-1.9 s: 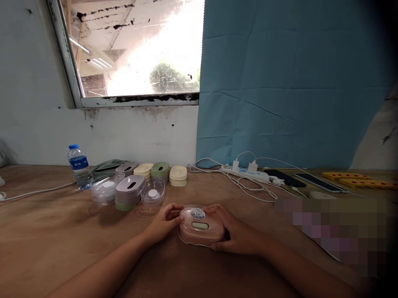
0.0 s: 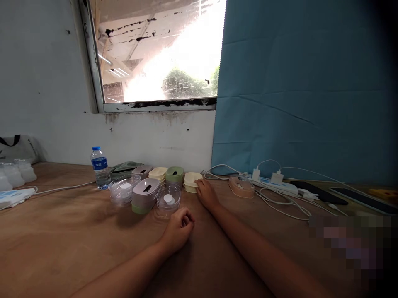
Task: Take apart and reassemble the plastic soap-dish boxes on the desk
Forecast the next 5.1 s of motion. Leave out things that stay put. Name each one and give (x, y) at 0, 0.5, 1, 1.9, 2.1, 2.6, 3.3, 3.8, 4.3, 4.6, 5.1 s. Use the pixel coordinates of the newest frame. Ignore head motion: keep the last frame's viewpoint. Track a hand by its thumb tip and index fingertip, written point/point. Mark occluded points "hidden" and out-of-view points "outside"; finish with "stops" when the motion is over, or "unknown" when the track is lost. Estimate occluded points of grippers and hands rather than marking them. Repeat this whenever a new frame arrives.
cream soap dish base: (192, 178) (216, 197) (222, 244) (226, 247) (227, 247) (224, 242) (222, 245) (222, 246) (228, 260) (226, 265) (224, 266)
green slotted soap dish insert: (175, 174) (175, 174) (175, 174) (175, 174) (175, 174) (175, 174) (178, 173) (180, 165) (225, 235) (224, 242) (223, 245)
left hand: (191, 223)/(194, 223) (186, 217)/(190, 216) (184, 214)/(187, 214) (183, 216)/(187, 216) (184, 218)/(188, 218) (185, 218)/(189, 219) (181, 176)/(180, 172) (185, 172)/(184, 168) (208, 248)/(217, 236) (210, 264)/(224, 253) (165, 208)/(177, 198)
right hand: (194, 187)/(194, 181) (234, 208)/(228, 204) (246, 246)/(237, 246) (240, 241)/(229, 242) (239, 241)/(226, 241) (239, 242)/(224, 236) (240, 243)/(225, 240) (240, 233)/(224, 223) (252, 262)/(233, 222) (257, 283)/(226, 243) (255, 280)/(225, 242)

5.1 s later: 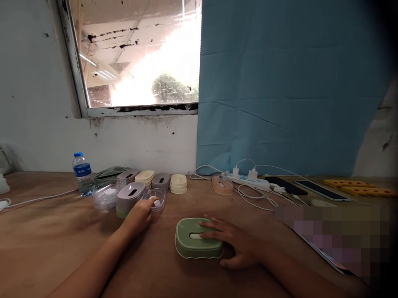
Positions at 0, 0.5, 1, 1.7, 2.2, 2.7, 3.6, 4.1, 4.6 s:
clear lid with round sticker: (155, 199) (155, 199) (154, 193) (193, 221) (191, 214) (205, 233) (198, 231) stops
left hand: (148, 209)/(160, 199) (148, 208)/(158, 201) (148, 192)/(144, 184) (174, 219)/(175, 203) (178, 235)/(179, 220) (193, 270)/(202, 268) (181, 259)/(180, 212) (180, 257)/(184, 221) (179, 256)/(184, 219)
right hand: (225, 265)/(201, 235) (223, 262)/(201, 235) (219, 246)/(207, 212) (211, 251)/(207, 214) (212, 227)/(214, 205) (203, 261)/(209, 223) (213, 254)/(198, 221) (215, 261)/(197, 221) (214, 263)/(197, 225)

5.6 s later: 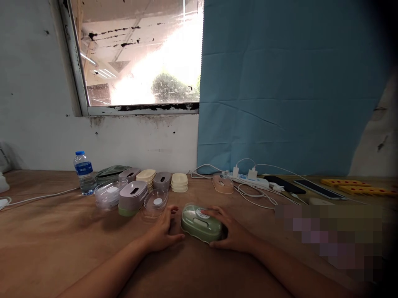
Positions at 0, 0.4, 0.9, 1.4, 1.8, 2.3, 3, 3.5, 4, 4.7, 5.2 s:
green slotted soap dish insert: (201, 226) (212, 175) (221, 178) (222, 177) stops
clear lid with round sticker: (201, 221) (214, 172) (222, 174) stops
cream soap dish base: (179, 178) (179, 178) (179, 178) (179, 178) (178, 179) (181, 180) (198, 233) (204, 235) (205, 248) (201, 252) (195, 251)
gray slotted soap dish insert: (162, 178) (162, 178) (162, 178) (162, 178) (162, 178) (162, 178) (165, 177) (168, 169) (202, 227) (202, 233) (199, 231)
left hand: (182, 239)/(180, 209) (176, 225)/(177, 213) (174, 222)/(176, 214) (170, 216)/(172, 212) (161, 207)/(162, 205) (162, 208)/(164, 206) (170, 183)/(169, 180) (174, 177)/(173, 174) (184, 242)/(194, 231) (165, 210)/(168, 196) (159, 203)/(161, 197)
right hand: (213, 247)/(203, 212) (212, 184)/(217, 171) (216, 183)/(228, 171) (216, 182)/(226, 169) (181, 183)/(181, 179) (183, 185)/(183, 181) (223, 245)/(213, 247) (227, 254)/(218, 233) (225, 259)/(208, 227) (228, 254)/(208, 237) (216, 256)/(197, 241)

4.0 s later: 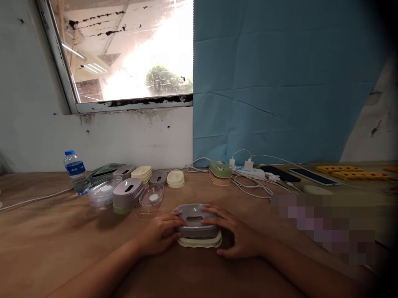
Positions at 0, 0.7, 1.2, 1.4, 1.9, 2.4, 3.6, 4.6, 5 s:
cream soap dish base: (200, 242) (196, 246) (190, 246) (188, 246) (192, 247) hidden (193, 247) hidden hidden
gray slotted soap dish insert: (197, 221) (197, 227) (193, 226) (193, 227) (191, 228) (191, 228) (195, 230) (201, 187) (202, 177)
clear lid with round sticker: (152, 196) (152, 198) (154, 195) (152, 187) (184, 204) (194, 211) (195, 223) (201, 182) (202, 173)
left hand: (179, 236)/(189, 225) (159, 206)/(162, 192) (153, 200)/(155, 193) (151, 194)/(150, 191) (159, 199)/(156, 196) (180, 248)/(186, 240) (177, 231)/(180, 209) (161, 208)/(164, 209) (159, 207)/(163, 209)
right hand: (220, 251)/(203, 221) (223, 246)/(203, 230) (211, 248)/(192, 235) (208, 249)/(189, 240) (210, 233)/(205, 208) (196, 241)/(192, 204) (209, 253)/(192, 212) (198, 192)/(197, 185) (186, 181)/(186, 176)

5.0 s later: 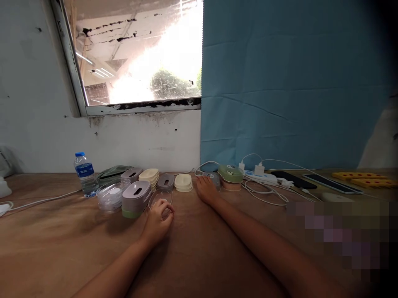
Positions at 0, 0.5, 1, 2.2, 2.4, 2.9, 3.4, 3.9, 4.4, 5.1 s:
cream soap dish base: (183, 180) (183, 180) (183, 180) (196, 211) (207, 232) (218, 251) (222, 260) (222, 260) (220, 279) (217, 277)
gray slotted soap dish insert: (165, 181) (165, 181) (165, 181) (165, 181) (165, 181) (169, 179) (169, 172) (217, 238) (214, 251) (212, 250)
left hand: (170, 213)/(174, 214) (166, 210)/(169, 210) (165, 210)/(168, 210) (159, 210)/(161, 200) (158, 209)/(159, 196) (170, 181)/(171, 181) (177, 175)/(175, 174) (198, 259)/(215, 250) (204, 293)/(210, 269) (173, 217)/(182, 212)
right hand: (195, 186)/(194, 180) (196, 187)/(196, 181) (205, 186)/(205, 180) (216, 228)/(210, 224) (233, 239)/(224, 240) (237, 241)/(230, 247) (237, 231)/(228, 233) (242, 247)/(230, 219) (248, 290)/(212, 243) (242, 279)/(215, 246)

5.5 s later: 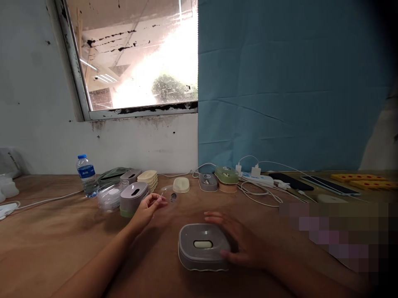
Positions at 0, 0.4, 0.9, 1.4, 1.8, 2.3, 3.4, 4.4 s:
gray slotted soap dish insert: (204, 246) (204, 246) (204, 246) (205, 251) (202, 251) (204, 247) (202, 174) (206, 175)
clear lid with round sticker: (165, 197) (192, 213) (202, 221) (205, 242) (202, 243) (203, 240) (203, 171) (206, 171)
left hand: (162, 199)/(162, 201) (169, 206)/(172, 209) (198, 262)/(201, 268) (179, 229)/(181, 220) (184, 246)/(182, 228) (186, 242)/(185, 227) (178, 223)/(177, 225) (171, 216)/(171, 218)
right hand: (221, 256)/(206, 222) (219, 241)/(212, 222) (207, 245)/(197, 208) (219, 268)/(199, 224) (222, 277)/(196, 226) (228, 277)/(200, 226) (204, 172)/(206, 167) (183, 195)/(182, 192)

